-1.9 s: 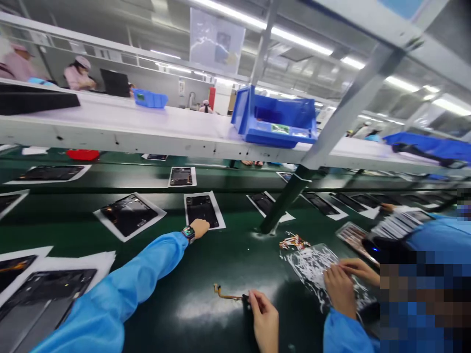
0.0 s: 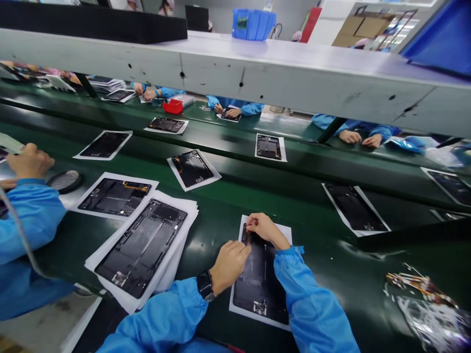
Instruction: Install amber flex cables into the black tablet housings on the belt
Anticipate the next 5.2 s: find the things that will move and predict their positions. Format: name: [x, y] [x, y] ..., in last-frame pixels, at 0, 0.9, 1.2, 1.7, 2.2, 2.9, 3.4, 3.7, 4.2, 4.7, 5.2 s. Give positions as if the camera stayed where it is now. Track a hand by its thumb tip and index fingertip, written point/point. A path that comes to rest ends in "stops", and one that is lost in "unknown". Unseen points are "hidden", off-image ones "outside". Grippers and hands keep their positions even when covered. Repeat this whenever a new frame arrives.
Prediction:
amber flex cable: [248, 238] [251, 240] [254, 238] [263, 235] [264, 235] [267, 235] [258, 239] [250, 237] [234, 233] [233, 232] [234, 236]
small red pick tool: hidden hidden hidden hidden hidden hidden [272, 257] [253, 259] [250, 259] [247, 259] [260, 263]
left hand: [247, 252]/[250, 251] [249, 254]/[252, 252] [248, 257]/[252, 255] [250, 259]/[252, 257] [250, 259]/[252, 257] [252, 265]/[253, 256] [245, 268]/[251, 264] [243, 267]/[250, 247] [243, 268]/[247, 245] stops
right hand: [248, 228]/[247, 227] [249, 230]/[250, 222] [249, 229]/[251, 220] [251, 232]/[253, 220] [251, 231]/[253, 220] [266, 225]/[258, 220] [268, 257]/[265, 257] [254, 261]/[251, 261] [250, 261]/[244, 260] [249, 262]/[243, 259] [253, 263]/[248, 264]

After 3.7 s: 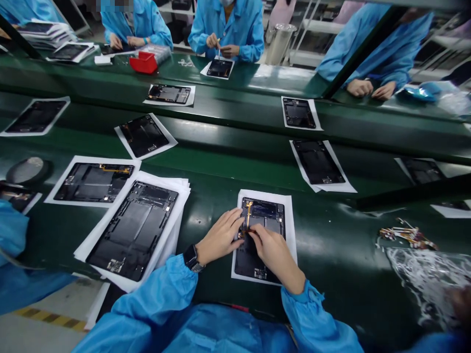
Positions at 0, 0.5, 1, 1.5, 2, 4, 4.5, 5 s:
black tablet housing on white sheet: [261, 241] [261, 241] [261, 241] [261, 241] [260, 242] [204, 145] stops
black tablet housing on white sheet: [318, 162] [318, 162] [318, 162] [318, 162] [318, 162] hidden hidden [263, 235]
amber flex cable: [248, 215] [212, 211] [207, 209] [211, 215] [244, 230] hidden [166, 131] [166, 131]
amber flex cable: hidden hidden hidden [333, 266] [333, 266] [369, 277] [345, 251] [339, 259]
small red pick tool: [252, 231] [249, 232] [246, 232] [259, 234] [273, 236] hidden hidden [365, 279]
left hand: [242, 240]/[248, 221] [242, 240]/[245, 218] [241, 242]/[244, 219] [242, 241]/[245, 218] [246, 211]/[248, 201] unknown
right hand: [253, 233]/[250, 233] [249, 233]/[242, 233] [248, 235]/[241, 232] [252, 235]/[247, 236] [268, 234]/[261, 229] [365, 266]/[365, 258] [334, 269]/[322, 257] [359, 266]/[354, 256]

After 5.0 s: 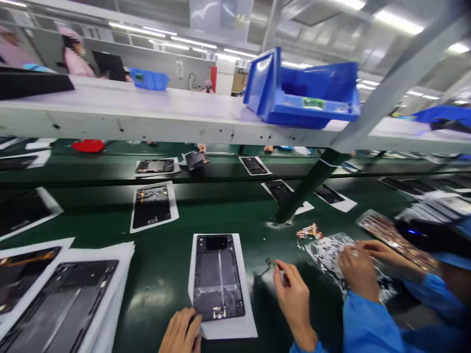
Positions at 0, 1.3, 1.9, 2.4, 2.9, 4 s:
amber flex cable: [265, 270] [211, 274] [199, 252] [202, 253] stops
small red pick tool: [284, 278] [226, 265] hidden hidden hidden hidden
left hand: [188, 330]/[199, 318] [208, 323]/[205, 317] [194, 270]/[200, 263] [200, 268]/[205, 265] stops
right hand: [278, 269]/[274, 263] [214, 266]/[213, 270] [202, 240]/[201, 242] [203, 242]/[207, 238] [202, 244]/[204, 236] [203, 242]/[208, 234]

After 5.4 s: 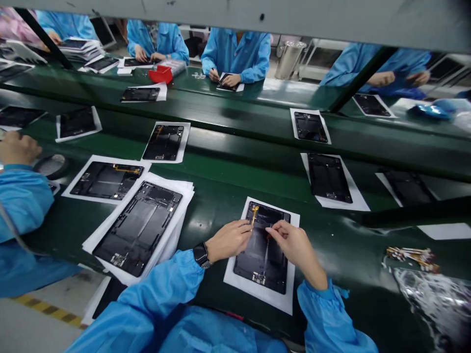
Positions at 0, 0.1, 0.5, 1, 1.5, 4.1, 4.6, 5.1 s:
black tablet housing on white sheet: [329, 177] [329, 177] [329, 177] [329, 177] [329, 177] [285, 172] [279, 211] [262, 257]
amber flex cable: [253, 217] [251, 216] [243, 216] [237, 215] [238, 216] [185, 138] stops
small red pick tool: [275, 231] [272, 232] [266, 234] [258, 235] [251, 236] hidden hidden [329, 292]
left hand: [248, 240]/[255, 235] [248, 239]/[256, 232] [245, 245]/[250, 222] [245, 246]/[249, 223] [245, 245]/[250, 223] [290, 196]/[290, 197] [292, 243]/[289, 240] [251, 271]/[254, 255]
right hand: [268, 228]/[270, 234] [267, 230]/[266, 231] [254, 234]/[251, 236] [251, 235]/[247, 235] [250, 237]/[246, 236] unknown

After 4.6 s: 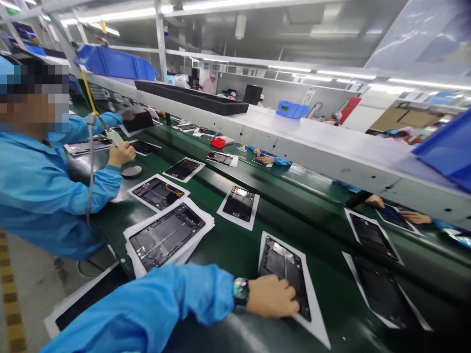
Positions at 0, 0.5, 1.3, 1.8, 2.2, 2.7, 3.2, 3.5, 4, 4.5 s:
black tablet housing on white sheet: [286, 276] [259, 314] stops
amber flex cable: hidden [268, 343] [255, 270] [253, 273] [254, 271] [254, 273] [255, 272] [255, 272] [254, 273] [257, 270]
small red pick tool: hidden outside hidden hidden hidden hidden hidden hidden hidden [276, 275]
left hand: [292, 308]/[289, 305] [247, 313]/[254, 299] [249, 282]/[248, 286] [248, 285]/[250, 289] [247, 286]/[248, 290] [248, 291]/[251, 292] [248, 291]/[252, 292] [248, 291]/[252, 292] [250, 296]/[252, 293] [246, 291]/[253, 288]

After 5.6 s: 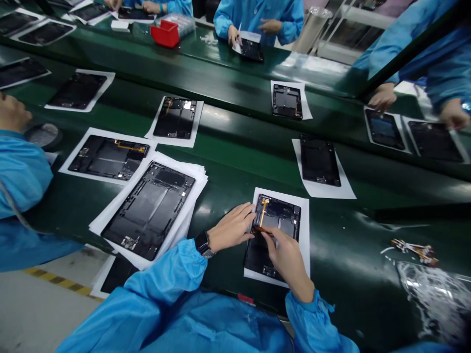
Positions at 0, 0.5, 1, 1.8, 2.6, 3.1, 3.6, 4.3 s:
black tablet housing on white sheet: [273, 238] [273, 238] [273, 238] [263, 235] [226, 133] [214, 133] stops
black tablet housing on white sheet: [319, 161] [319, 161] [319, 161] [319, 161] [319, 161] [288, 153] [288, 222] [276, 260]
amber flex cable: [263, 212] [262, 211] [261, 208] [243, 205] [202, 124] stops
amber flex cable: hidden hidden hidden hidden hidden [362, 268] [373, 271] [284, 238]
small red pick tool: [265, 231] [260, 229] [276, 226] [304, 222] [315, 215] [276, 235] [343, 265] hidden
left hand: [252, 237]/[259, 217] [253, 237]/[259, 217] [252, 238]/[258, 219] [269, 194]/[264, 192] [284, 146]/[282, 139] [300, 183]/[299, 175] [275, 257]/[283, 257] [277, 248]/[286, 234]
right hand: [267, 234]/[261, 230] [262, 231]/[257, 231] [260, 231]/[255, 230] [311, 222]/[305, 217] [323, 218]/[313, 211] [351, 285]/[332, 268] [345, 264]/[335, 261] [301, 228]/[292, 226]

